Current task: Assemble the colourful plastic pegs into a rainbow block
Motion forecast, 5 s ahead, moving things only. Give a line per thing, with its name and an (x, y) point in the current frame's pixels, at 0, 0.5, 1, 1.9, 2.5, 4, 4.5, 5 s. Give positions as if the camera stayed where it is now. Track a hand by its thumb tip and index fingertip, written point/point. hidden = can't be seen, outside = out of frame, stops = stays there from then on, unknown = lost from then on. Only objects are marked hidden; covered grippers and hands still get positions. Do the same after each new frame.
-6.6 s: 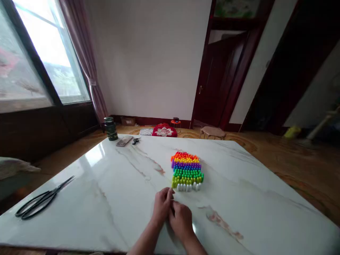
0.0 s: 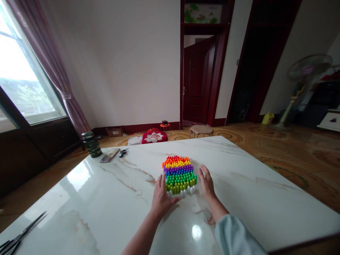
colourful plastic pegs: (180, 175) (174, 177) (158, 179) (142, 183) (139, 185) (130, 187) (129, 185) (130, 190)
left hand: (177, 199)/(165, 176) (180, 198)/(173, 176) (147, 206)/(143, 186) (136, 198)/(128, 184) (135, 198)/(127, 185) (151, 204)/(150, 192) (159, 181)/(156, 174) (160, 206)/(160, 190)
right hand: (200, 170)/(201, 166) (183, 177)/(184, 170) (151, 184)/(153, 177) (157, 169)/(158, 166) (156, 154)/(157, 158) (161, 205)/(162, 190) unknown

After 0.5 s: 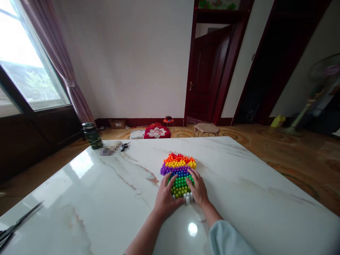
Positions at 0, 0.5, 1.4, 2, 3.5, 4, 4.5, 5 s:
colourful plastic pegs: (179, 177) (161, 177) (144, 181) (141, 182) (131, 183) (129, 180) (130, 186) (130, 186)
left hand: (183, 199)/(177, 175) (147, 204)/(144, 183) (136, 196)/(129, 180) (135, 196)/(128, 181) (152, 204)/(151, 190) (161, 179)/(158, 171) (162, 207)/(162, 190) (161, 228)/(166, 208)
right hand: (188, 177)/(188, 169) (153, 182)/(155, 174) (159, 166)/(161, 162) (159, 149)/(160, 154) (162, 204)/(164, 189) unknown

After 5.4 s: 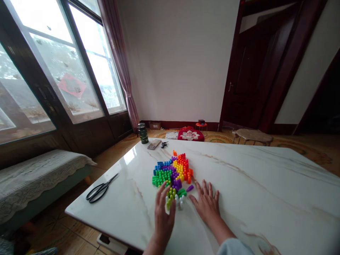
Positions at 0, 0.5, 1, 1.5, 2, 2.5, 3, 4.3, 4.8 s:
colourful plastic pegs: (173, 176) (173, 176) (170, 178) (181, 182) (184, 182) (188, 185) (186, 180) (190, 184) (190, 186)
left hand: (170, 199)/(168, 186) (149, 174)/(147, 171) (164, 176)/(158, 170) (177, 171)/(173, 167) (191, 169)/(191, 165) (187, 211)/(184, 182) (186, 205)/(192, 190) (190, 158)/(184, 156) (187, 174)/(192, 162)
right hand: (191, 194)/(197, 182) (191, 175)/(193, 171) (179, 171)/(182, 165) (190, 171)/(194, 167) (195, 175)/(194, 169) (203, 205)/(207, 183) (194, 208)/(190, 186) (213, 200)/(212, 183) (211, 199)/(212, 184)

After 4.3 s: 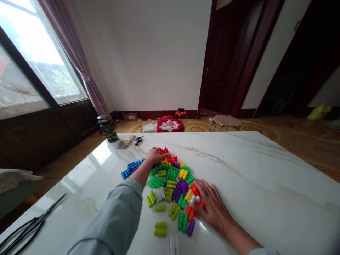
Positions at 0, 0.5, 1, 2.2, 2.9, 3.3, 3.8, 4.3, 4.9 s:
left hand: (169, 154)/(163, 152) (166, 176)/(172, 159) (170, 174)/(172, 159) (182, 161)/(180, 147) (178, 159)/(181, 157) (182, 161)/(183, 154) (137, 156)/(133, 153) (160, 161)/(159, 157) (160, 179)/(162, 171)

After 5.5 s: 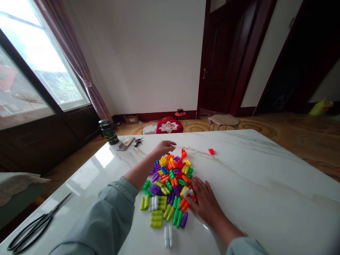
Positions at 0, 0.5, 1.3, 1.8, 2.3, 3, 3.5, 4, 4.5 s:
red double peg piece: (211, 152) (211, 152) (211, 152) (211, 152) (211, 152) (211, 152) (210, 152) (185, 153) hidden
purple double peg piece: (184, 220) (184, 220) (184, 220) (184, 220) (184, 220) (184, 220) (184, 220) (184, 220) (185, 226)
white double peg piece: (168, 236) (168, 236) (168, 236) (168, 236) (168, 236) (170, 236) (162, 240) stops
left hand: (176, 149)/(176, 146) (185, 155)/(188, 153) (160, 164)/(165, 155) (163, 164)/(166, 153) (147, 176)/(147, 167) (164, 206)/(158, 187) stops
right hand: (188, 197)/(189, 180) (188, 196)/(190, 180) (188, 195)/(189, 180) (188, 195)/(190, 181) (187, 195)/(189, 181) (197, 188)/(196, 176) (207, 154)/(207, 148) (185, 154)/(183, 151) (182, 194)/(185, 179)

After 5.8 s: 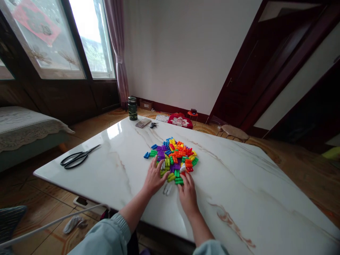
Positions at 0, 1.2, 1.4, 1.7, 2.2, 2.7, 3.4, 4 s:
left hand: (168, 172)/(165, 161) (168, 172)/(165, 161) (164, 165)/(161, 157) stops
right hand: (181, 184)/(180, 174) (179, 185)/(179, 174) (178, 184)/(179, 174) (188, 180)/(190, 173) (195, 160)/(195, 153) (189, 155)/(188, 154) (196, 146)/(194, 152) (201, 152)/(200, 151)

